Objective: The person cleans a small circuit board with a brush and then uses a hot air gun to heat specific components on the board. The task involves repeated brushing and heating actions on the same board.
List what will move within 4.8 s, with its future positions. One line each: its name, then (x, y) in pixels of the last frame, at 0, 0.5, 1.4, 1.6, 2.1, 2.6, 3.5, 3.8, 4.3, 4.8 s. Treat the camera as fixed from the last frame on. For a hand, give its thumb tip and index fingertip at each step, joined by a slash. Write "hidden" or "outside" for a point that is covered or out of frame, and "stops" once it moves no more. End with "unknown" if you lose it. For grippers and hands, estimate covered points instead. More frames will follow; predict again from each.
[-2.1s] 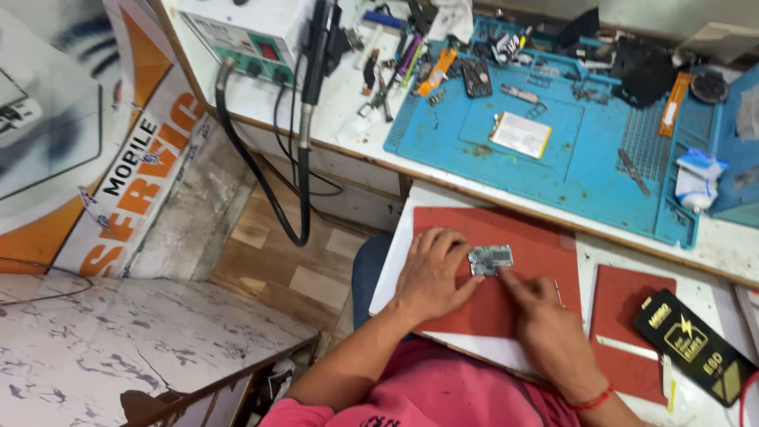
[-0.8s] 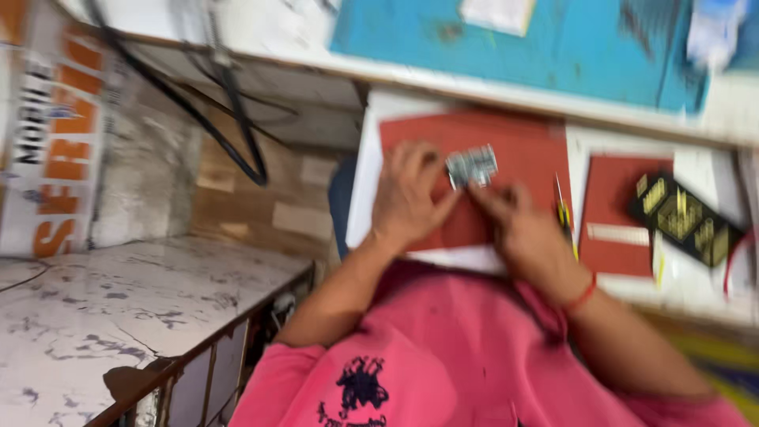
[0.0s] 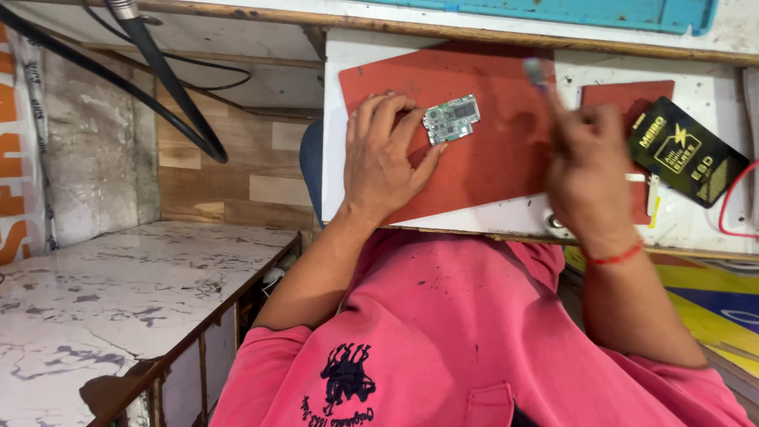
small green circuit board: (451, 119) (445, 121) (450, 135) (455, 130) (455, 133) (450, 121) (453, 120) (450, 119) (448, 115) (447, 110)
purple and teal toothbrush: (542, 85) (469, 104) (463, 129) (453, 146) (466, 151) (470, 120) (448, 132) (474, 101) (462, 91) (472, 91)
right hand: (562, 145)/(539, 93) (502, 158)/(470, 124) (501, 171)/(462, 130) (496, 167)/(462, 131) (504, 178)/(468, 135) (502, 163)/(466, 120) (490, 156)/(450, 117) (506, 161)/(473, 119) (497, 150)/(465, 110) (502, 152)/(474, 109)

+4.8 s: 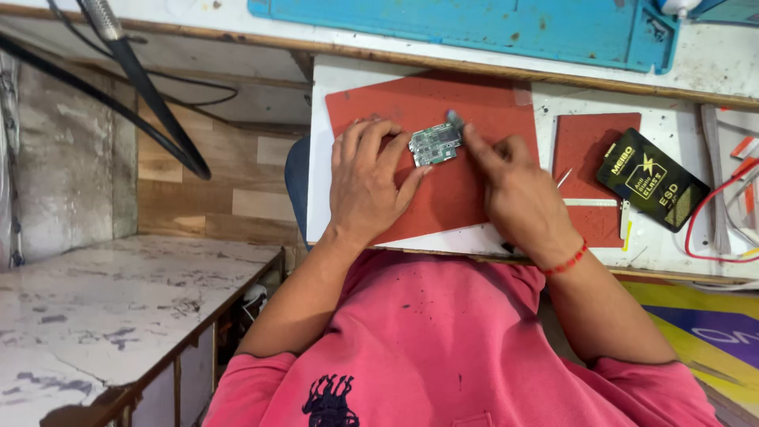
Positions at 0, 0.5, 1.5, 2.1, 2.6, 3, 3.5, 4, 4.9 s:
small green circuit board: (435, 144) (433, 139) (433, 134) (428, 148) (432, 147) (429, 146) (431, 148) (433, 145) (432, 158)
purple and teal toothbrush: (459, 125) (443, 151) (431, 148) (439, 140) (428, 163) (439, 145) (441, 165) (433, 161) (452, 136)
left hand: (431, 174)/(411, 138) (424, 173)/(408, 138) (421, 170)/(401, 130) (419, 176)/(399, 142) (419, 176)/(400, 140) (419, 179)/(401, 142) (423, 177)/(402, 137) (422, 183)/(404, 142) (422, 186)/(405, 152)
right hand: (491, 183)/(461, 141) (488, 184)/(452, 145) (476, 183)/(443, 150) (475, 179)/(443, 147) (468, 187)/(434, 154) (478, 183)/(444, 146) (478, 194)/(445, 149) stops

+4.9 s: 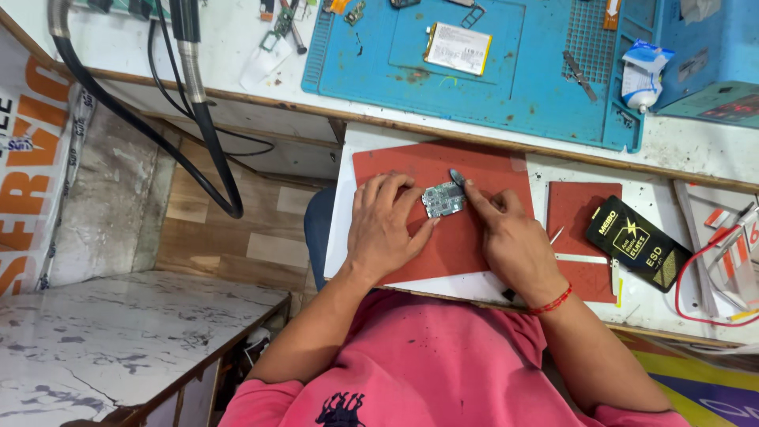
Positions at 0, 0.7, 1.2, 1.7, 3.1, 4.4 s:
purple and teal toothbrush: (461, 181) (461, 179) (461, 179) (452, 176) (460, 177) (440, 201)
right hand: (489, 234)/(459, 195) (490, 233)/(460, 196) (487, 229)/(458, 191) (476, 220)/(456, 188) (483, 228)/(459, 197) (478, 232)/(449, 194)

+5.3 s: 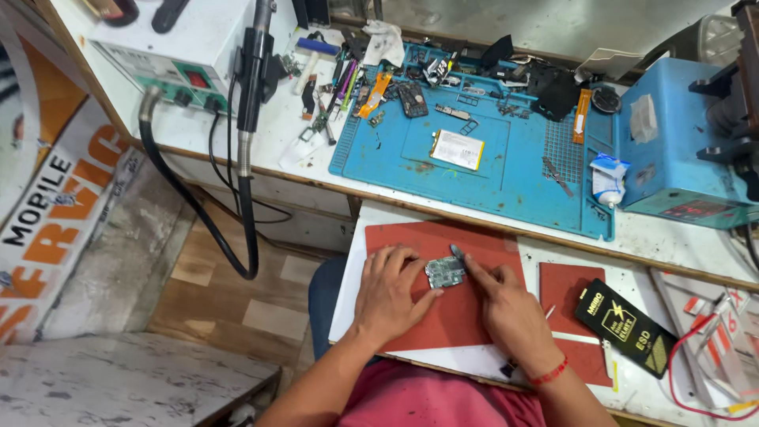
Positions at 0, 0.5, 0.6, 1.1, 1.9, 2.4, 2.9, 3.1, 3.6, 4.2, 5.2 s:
small green circuit board: (445, 272) (444, 272) (445, 260) (448, 262) (440, 254) (438, 250) (444, 254) (441, 251) (439, 256) (448, 266) (448, 258)
purple and teal toothbrush: (460, 256) (461, 257) (437, 272) (436, 273) (459, 247) (455, 239) (442, 265) (452, 243) (455, 245) (440, 279) (449, 258)
left hand: (438, 292)/(423, 258) (437, 293)/(425, 260) (434, 286)/(425, 254) stops
right hand: (483, 301)/(460, 265) (485, 299)/(460, 263) (481, 305)/(453, 270) (473, 293)/(440, 264) (480, 284)/(465, 252) (486, 281)/(465, 245) (480, 296)/(449, 268) (483, 283)/(457, 249) (486, 291)/(465, 255) (480, 305)/(446, 272) (472, 292)/(450, 255)

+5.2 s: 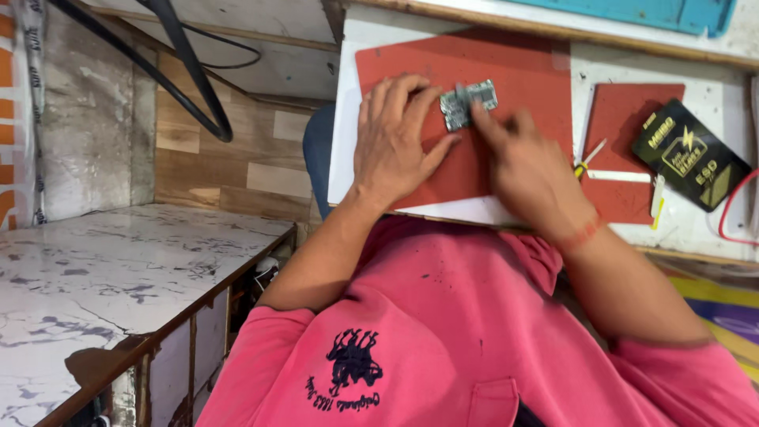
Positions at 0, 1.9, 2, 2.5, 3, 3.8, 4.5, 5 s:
small green circuit board: (468, 104) (456, 120) (456, 120) (456, 120) (456, 120) (469, 112) (464, 117) (459, 111)
purple and teal toothbrush: (470, 103) (556, 125) (557, 120) (583, 129) stops
black hot air gun with hose: hidden hidden hidden (410, 36) (421, 172) (372, 136) (376, 167) (380, 167)
left hand: (450, 139)/(433, 88) outside outside (363, 50)/(338, 10) (439, 189)/(419, 141) (393, 136)/(387, 117) (391, 161)/(381, 138) (403, 164)/(388, 138)
right hand: (497, 150)/(470, 102) (555, 131)/(568, 106) (556, 130)/(569, 107) (519, 135)/(567, 96) (466, 154)/(467, 124) (508, 118)/(491, 75) (499, 115)/(484, 83) (496, 117)/(480, 85)

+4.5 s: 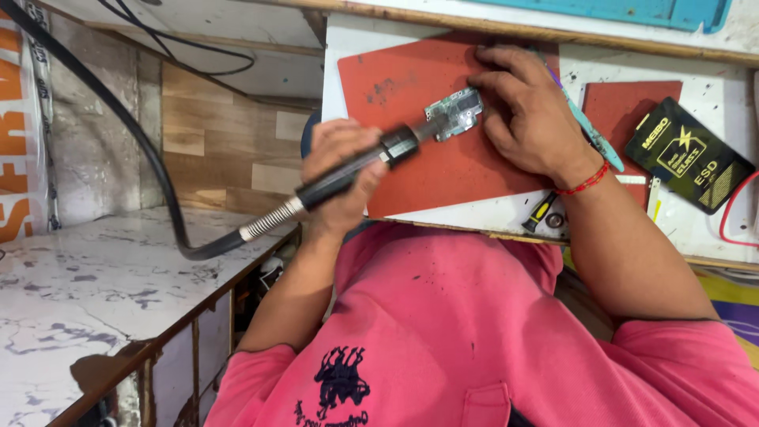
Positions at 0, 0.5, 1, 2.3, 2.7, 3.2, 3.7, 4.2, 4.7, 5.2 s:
small green circuit board: (455, 113) (451, 107) (453, 112) (447, 106) (446, 105) (443, 102) (439, 101) (438, 105) (439, 109) (441, 115)
black hot air gun with hose: (362, 166) (366, 165) (352, 156) (352, 160) (351, 166) (364, 167) (356, 165) (352, 161) (343, 153) (353, 165)
right hand: (492, 110)/(475, 78) (489, 113)/(472, 80) (486, 111)/(470, 80) (476, 108)/(461, 77) (473, 105)/(462, 75) (474, 106)/(464, 74) (471, 109)/(462, 77) stops

